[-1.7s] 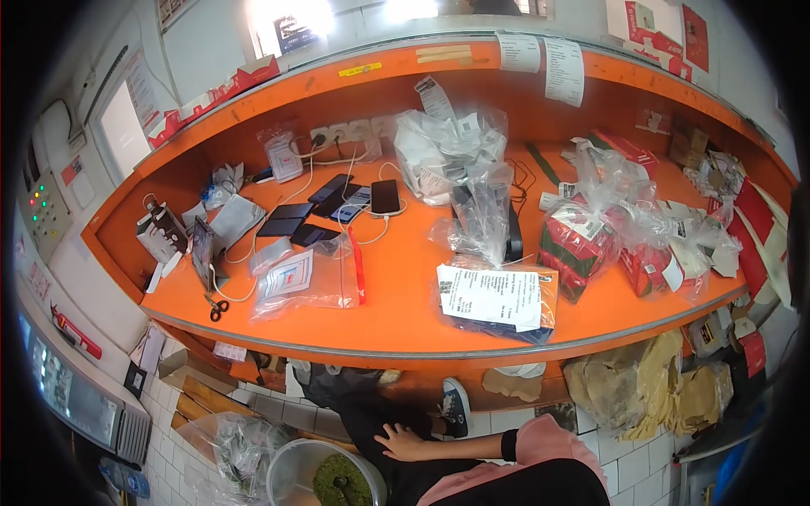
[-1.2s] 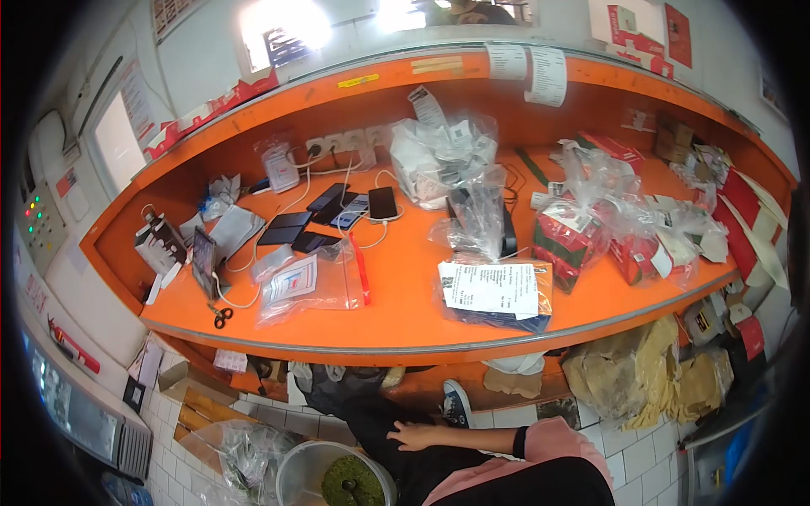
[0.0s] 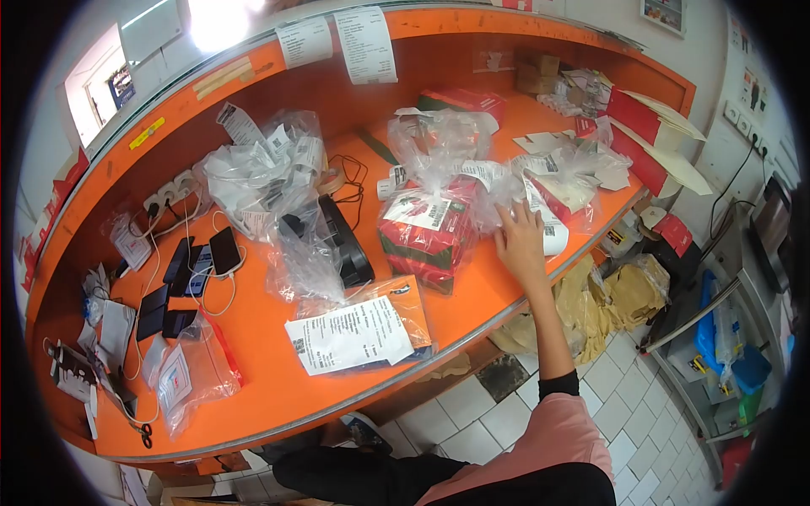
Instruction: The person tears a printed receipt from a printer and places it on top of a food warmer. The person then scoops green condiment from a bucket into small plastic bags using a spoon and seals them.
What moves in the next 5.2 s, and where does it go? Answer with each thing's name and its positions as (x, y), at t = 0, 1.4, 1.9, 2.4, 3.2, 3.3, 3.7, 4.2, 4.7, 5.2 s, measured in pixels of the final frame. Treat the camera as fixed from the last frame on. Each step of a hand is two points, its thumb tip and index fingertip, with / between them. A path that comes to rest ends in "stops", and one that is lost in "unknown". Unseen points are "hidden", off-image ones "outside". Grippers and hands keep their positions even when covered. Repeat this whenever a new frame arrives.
long printed receipt: (366, 46) hidden hidden (251, 174) (195, 459) (194, 479) outside hidden hidden outside

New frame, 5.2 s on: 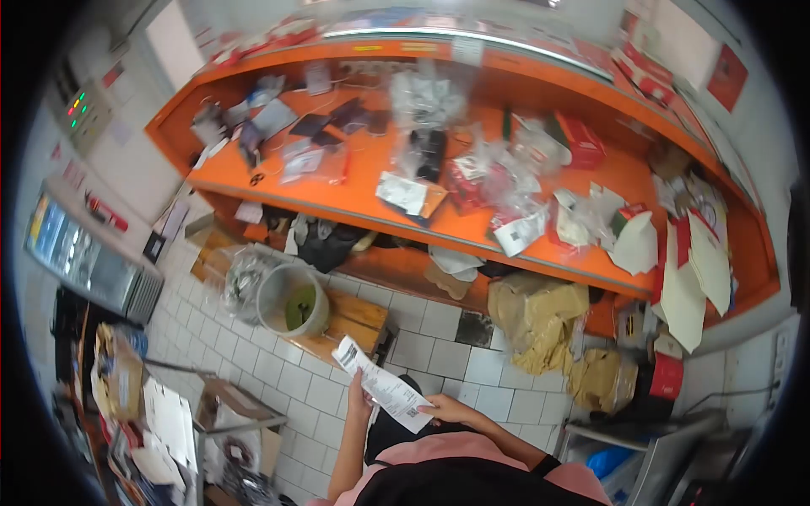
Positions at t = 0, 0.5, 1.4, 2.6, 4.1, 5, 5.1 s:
long printed receipt: (383, 385) (350, 314) (342, 321) (369, 299) (428, 124) (434, 96) (433, 96)
bagged food box with receipt: (583, 218) (583, 218) (583, 218) (588, 204) (514, 16) stops
left hand: (360, 367)/(371, 368) (336, 303)/(341, 304) (351, 312)/(348, 321) (365, 289)/(361, 297) (427, 131)/(425, 136) (388, 166)/(393, 171) (388, 159)/(393, 165)
right hand: (415, 407)/(412, 409) (431, 272)/(434, 270) (525, 145)/(524, 134) (610, 204)/(615, 211) (451, 116)/(433, 103) (442, 96)/(441, 93) (456, 92)/(458, 90)

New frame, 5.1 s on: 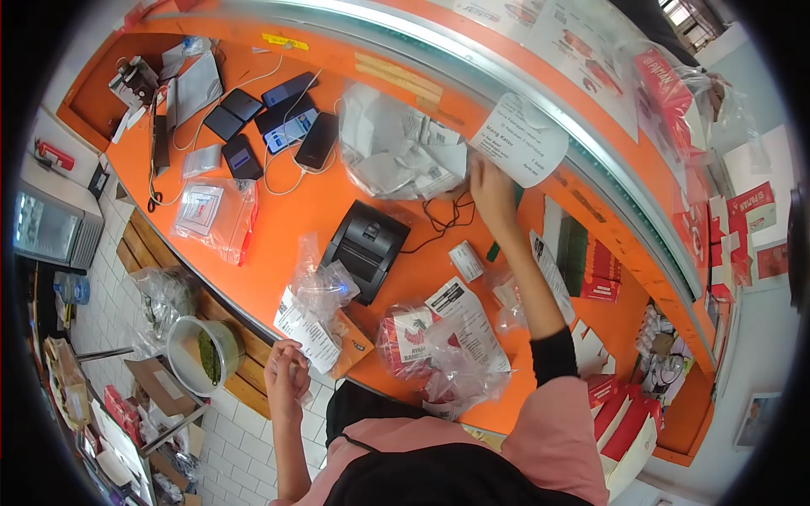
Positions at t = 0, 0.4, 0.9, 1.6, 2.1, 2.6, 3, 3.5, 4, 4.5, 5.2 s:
small curled receipt: (466, 261) (468, 207) (400, 182) hidden hidden hidden hidden hidden hidden hidden hidden
small clear zip bag: hidden hidden hidden hidden (210, 470) (190, 425) (182, 328) (184, 336) (185, 343) (186, 349) (184, 361)
bunch of empty small plastic bags: (299, 379) (302, 360) (267, 429) (232, 468) (211, 483) (199, 458) hidden hidden hidden (173, 395) (179, 402)
left hand: (286, 348)/(296, 347) (304, 343)/(314, 342) (245, 414)/(245, 402) (215, 465)/(216, 451) (206, 478)/(202, 468) (189, 449)/(190, 447) (294, 447)/(307, 452) (240, 449)/(250, 461) (221, 404)/(229, 404) (165, 383)/(170, 383) (188, 481)/(195, 476)
right hand: (469, 166)/(475, 157) (469, 219)/(474, 200) (395, 175)/(391, 169) (247, 469)/(244, 459) (211, 464)/(211, 461) (189, 413)/(190, 413) (180, 319)/(180, 327) (247, 368)/(262, 353) (254, 358)/(263, 361) (183, 343)/(185, 341) (182, 353)/(181, 348)

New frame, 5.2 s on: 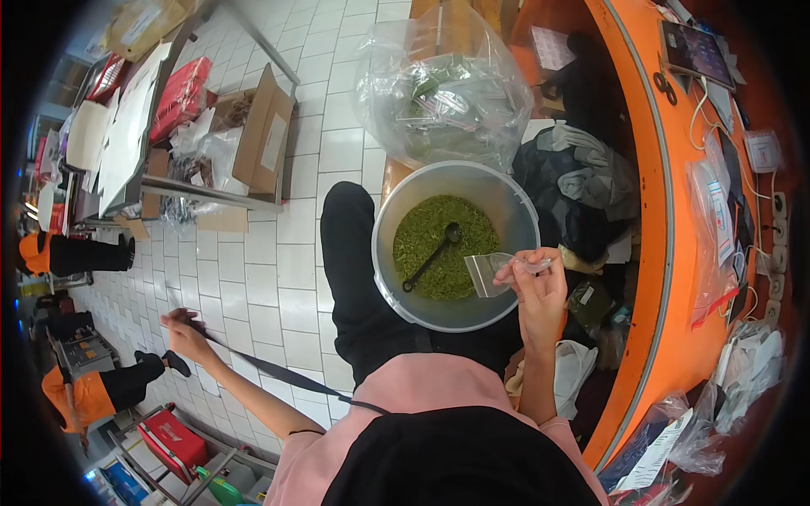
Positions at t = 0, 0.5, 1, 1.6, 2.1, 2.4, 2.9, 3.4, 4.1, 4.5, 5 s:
black long-handled spoon: (432, 258) (432, 258) (432, 258) (432, 258) (432, 258) (432, 258) (432, 258) (445, 236) (465, 263) (524, 259) (546, 252)
small clear zip bag: (494, 273) (455, 298) (433, 319) (442, 328) (445, 311) (441, 300) (402, 295) (336, 277) (351, 250) (440, 224) (447, 241)
bunch of empty small plastic bags: (347, 275) (367, 320) (405, 319) hidden hidden hidden hidden (316, 307) (327, 282) (407, 246) (406, 249)
left hand: (163, 316)/(180, 311) (374, 307)/(371, 297) (440, 315)/(429, 314) (446, 330)/(439, 324) (435, 318)/(423, 313) (441, 322)/(439, 291) (411, 315)/(405, 266) (352, 302)/(325, 250) (358, 272)/(345, 226) (443, 250)/(436, 202) (459, 264)/(460, 222)
right hand: (517, 265)/(531, 260) (483, 291)/(502, 281) (442, 330)/(454, 312) (451, 337)/(452, 329) (457, 309)/(464, 309) (454, 303)/(455, 293) (430, 279)/(434, 257) (428, 255)/(425, 251) (463, 255)/(456, 264) (553, 247)/(536, 253) (580, 244)/(561, 247)

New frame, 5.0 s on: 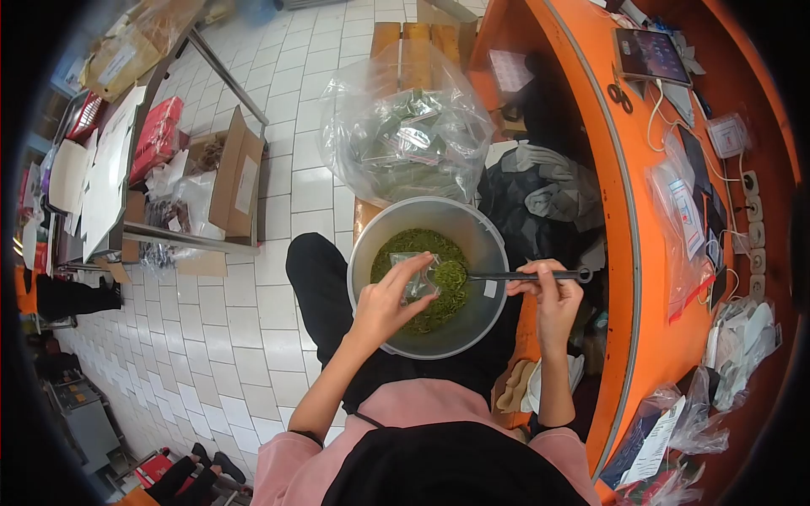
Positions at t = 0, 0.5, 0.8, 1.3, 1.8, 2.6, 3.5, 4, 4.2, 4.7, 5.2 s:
black long-handled spoon: (513, 276) (486, 303) (504, 295) hidden hidden hidden (412, 261) (412, 261) (412, 261) (409, 270) (407, 276)
small clear zip bag: (418, 276) (424, 283) (408, 266) (419, 328) (405, 329) hidden hidden hidden hidden hidden hidden
small clear zip bag: hidden hidden hidden hidden hidden (413, 260) (450, 268) (404, 287) (429, 289) (398, 283) (340, 271)
bunch of empty small plastic bags: (380, 287) (380, 290) (380, 292) (372, 342) (351, 345) (377, 281) (395, 294) hidden hidden hidden (320, 298)
left hand: (431, 296)/(428, 257) (429, 300)/(426, 267) (415, 286)/(409, 254) (407, 329)/(402, 324) (381, 330)/(377, 324) (389, 264)/(383, 225) (427, 291)/(420, 290) (428, 308)/(422, 302) (423, 307)/(413, 304) (415, 317)/(412, 262) (356, 297)/(331, 244)
right hand: (543, 265)/(526, 270) (487, 309)/(482, 303) (514, 306)/(512, 290) (417, 323)/(422, 315) (433, 324)/(439, 324) (427, 253)/(429, 246) (477, 251)/(479, 244) (434, 309)/(437, 304) (443, 298)/(451, 298) (422, 302)/(418, 270) (405, 316)/(393, 309)

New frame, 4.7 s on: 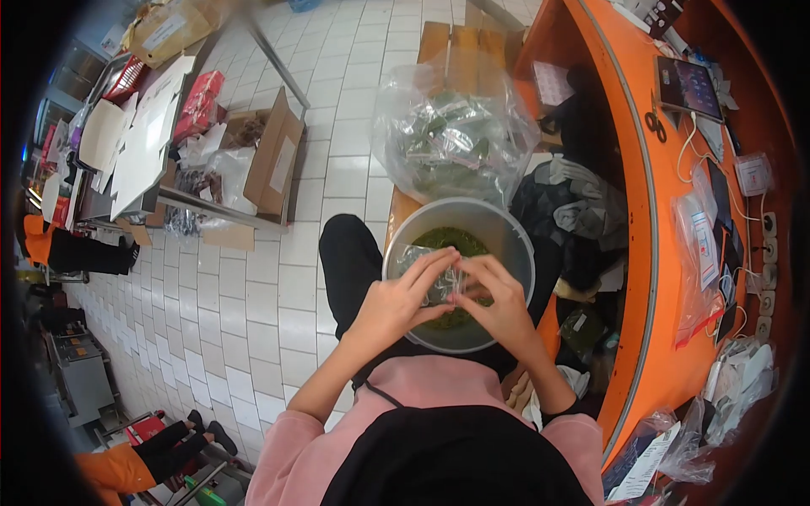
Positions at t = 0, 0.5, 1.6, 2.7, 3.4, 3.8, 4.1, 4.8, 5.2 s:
black long-handled spoon: (444, 265) (438, 271) (449, 287) (522, 274) (531, 290) (489, 292) (461, 292) stops
small clear zip bag: (437, 276) (383, 258) (403, 247) (445, 254) (448, 257) (462, 277) (456, 302) (512, 173) hidden
bunch of empty small plastic bags: hidden (360, 281) (375, 276) hidden hidden (415, 280) (415, 301) (404, 257) (453, 260)
left hand: (447, 309)/(453, 258) (394, 284)/(378, 232) (407, 272)/(399, 227) (463, 284)/(468, 248) (456, 272)/(454, 238) (448, 273)/(445, 263) (450, 291)/(446, 283) (416, 255)/(411, 222) (468, 261)/(459, 218)
right hand: (456, 296)/(457, 266) (430, 309)/(420, 301) (455, 284)/(450, 287) (554, 270)/(537, 272) (538, 302)/(536, 289) (468, 291)/(473, 263) (468, 293)/(470, 285) (502, 197)/(516, 174) (470, 268)/(474, 255)

